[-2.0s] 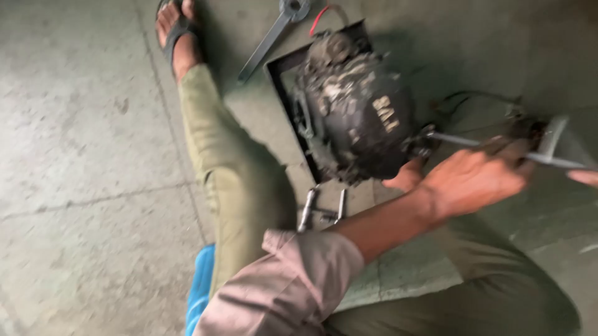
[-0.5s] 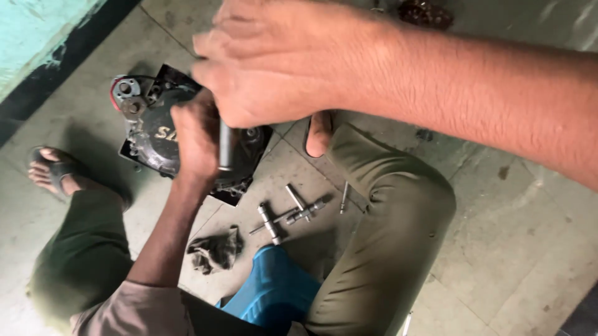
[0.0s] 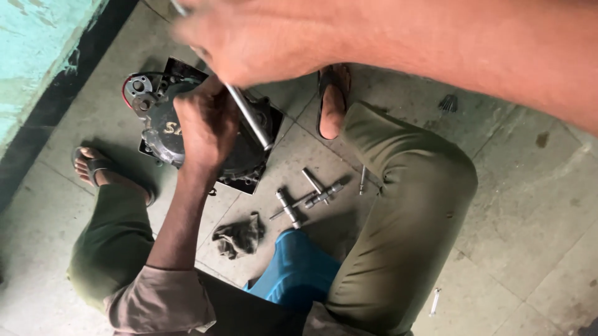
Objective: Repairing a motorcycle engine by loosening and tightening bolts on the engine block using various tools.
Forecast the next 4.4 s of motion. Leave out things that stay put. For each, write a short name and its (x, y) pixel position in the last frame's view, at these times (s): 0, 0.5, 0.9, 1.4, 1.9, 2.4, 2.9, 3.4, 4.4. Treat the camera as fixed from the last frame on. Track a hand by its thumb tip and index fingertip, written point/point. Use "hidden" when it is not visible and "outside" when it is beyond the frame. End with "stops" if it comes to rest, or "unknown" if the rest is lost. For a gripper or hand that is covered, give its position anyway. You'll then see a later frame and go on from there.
long steel T-handle socket wrench: (227, 89) (247, 67) (257, 63) (246, 77) (248, 65) (259, 76) (269, 77) (257, 65) (237, 67)
left hand: (229, 92)/(237, 85) (250, 81)/(265, 68) (257, 82)/(268, 69) (249, 95)/(253, 81) (251, 90)/(263, 73) (253, 84)/(256, 77) (256, 84)/(254, 81) (254, 79)/(254, 76) (252, 84)/(257, 77)

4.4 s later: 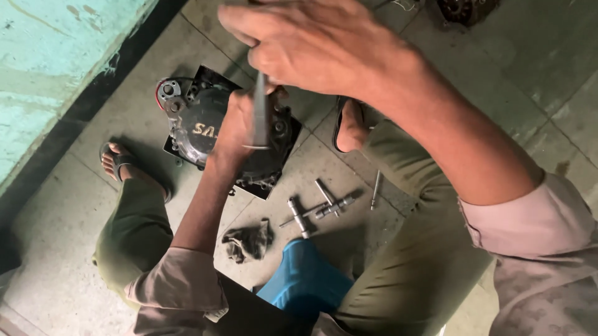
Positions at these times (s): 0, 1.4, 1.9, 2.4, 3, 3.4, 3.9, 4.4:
long steel T-handle socket wrench: (263, 82) (267, 84) (272, 96) (272, 101) (259, 76) (266, 79) (261, 78) (269, 71)
left hand: (274, 98)/(279, 92) (261, 107)/(275, 86) (262, 106)/(262, 98) (254, 106)/(254, 94) (270, 95)/(277, 87) (267, 100)/(275, 91) (266, 99)/(276, 85) (272, 102)/(282, 85)

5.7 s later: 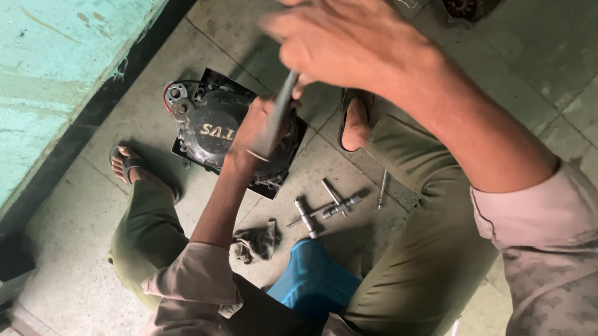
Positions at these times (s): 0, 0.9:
long steel T-handle socket wrench: (292, 82) (279, 67)
left hand: (285, 116)/(295, 88) (279, 103)/(283, 87)
right hand: (296, 79)/(293, 38) (296, 48)/(265, 30)

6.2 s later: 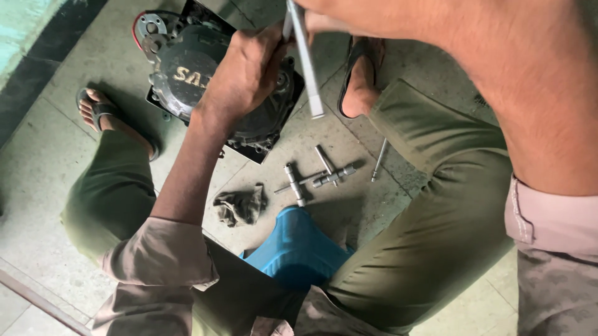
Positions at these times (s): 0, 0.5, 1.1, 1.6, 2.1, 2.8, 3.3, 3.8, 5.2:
long steel T-handle socket wrench: (292, 21) (292, 34) (285, 55) (289, 32) (331, 48) (326, 39) (327, 58) (309, 29) (285, 19)
left hand: (285, 49)/(295, 39) (289, 51)/(295, 41) (291, 64)/(297, 38) (298, 72)/(308, 48) (296, 72)/(305, 41) (303, 73)/(322, 53) (301, 75)/(311, 47) (297, 77)/(310, 47) (300, 59)/(306, 42)

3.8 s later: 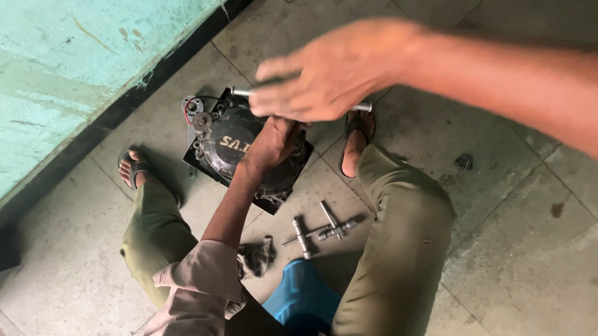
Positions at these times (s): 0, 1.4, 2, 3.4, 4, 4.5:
long steel T-handle socket wrench: (294, 107) (275, 103) (323, 121) (309, 107) (310, 87) (307, 87)
left hand: (294, 139)/(301, 116) (293, 127)/(295, 114) (306, 123)/(304, 120) (305, 125)/(307, 118) (244, 66)/(273, 97) (236, 49)/(260, 89)
right hand: (298, 98)/(273, 95) (305, 97)/(303, 85) (336, 111)/(343, 109) (307, 113)/(317, 91) (312, 92)/(326, 79) (303, 89)/(318, 72)

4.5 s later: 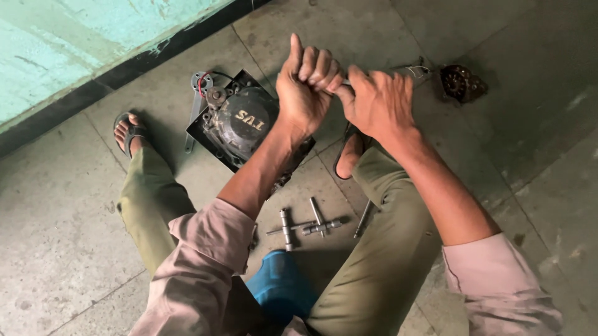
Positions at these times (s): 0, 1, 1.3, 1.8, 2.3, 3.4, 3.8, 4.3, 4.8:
long steel T-handle socket wrench: (342, 86) (331, 91) (332, 95) (334, 95) (353, 88) (340, 99) (341, 97) (336, 100) (331, 95)
left hand: (287, 35)/(301, 78) (270, 21)/(284, 55) (278, 14)/(286, 49) (300, 13)/(299, 42) (339, 82)/(337, 95) (337, 117)/(332, 106) (337, 116)/(332, 107) stops
right hand: (335, 87)/(352, 74) (335, 88)/(352, 86) (336, 96)/(350, 81) (333, 98)/(347, 108) (356, 86)/(364, 88) (346, 89)/(355, 86) (346, 87)/(354, 82) (335, 87)/(350, 85) (321, 84)/(342, 83)

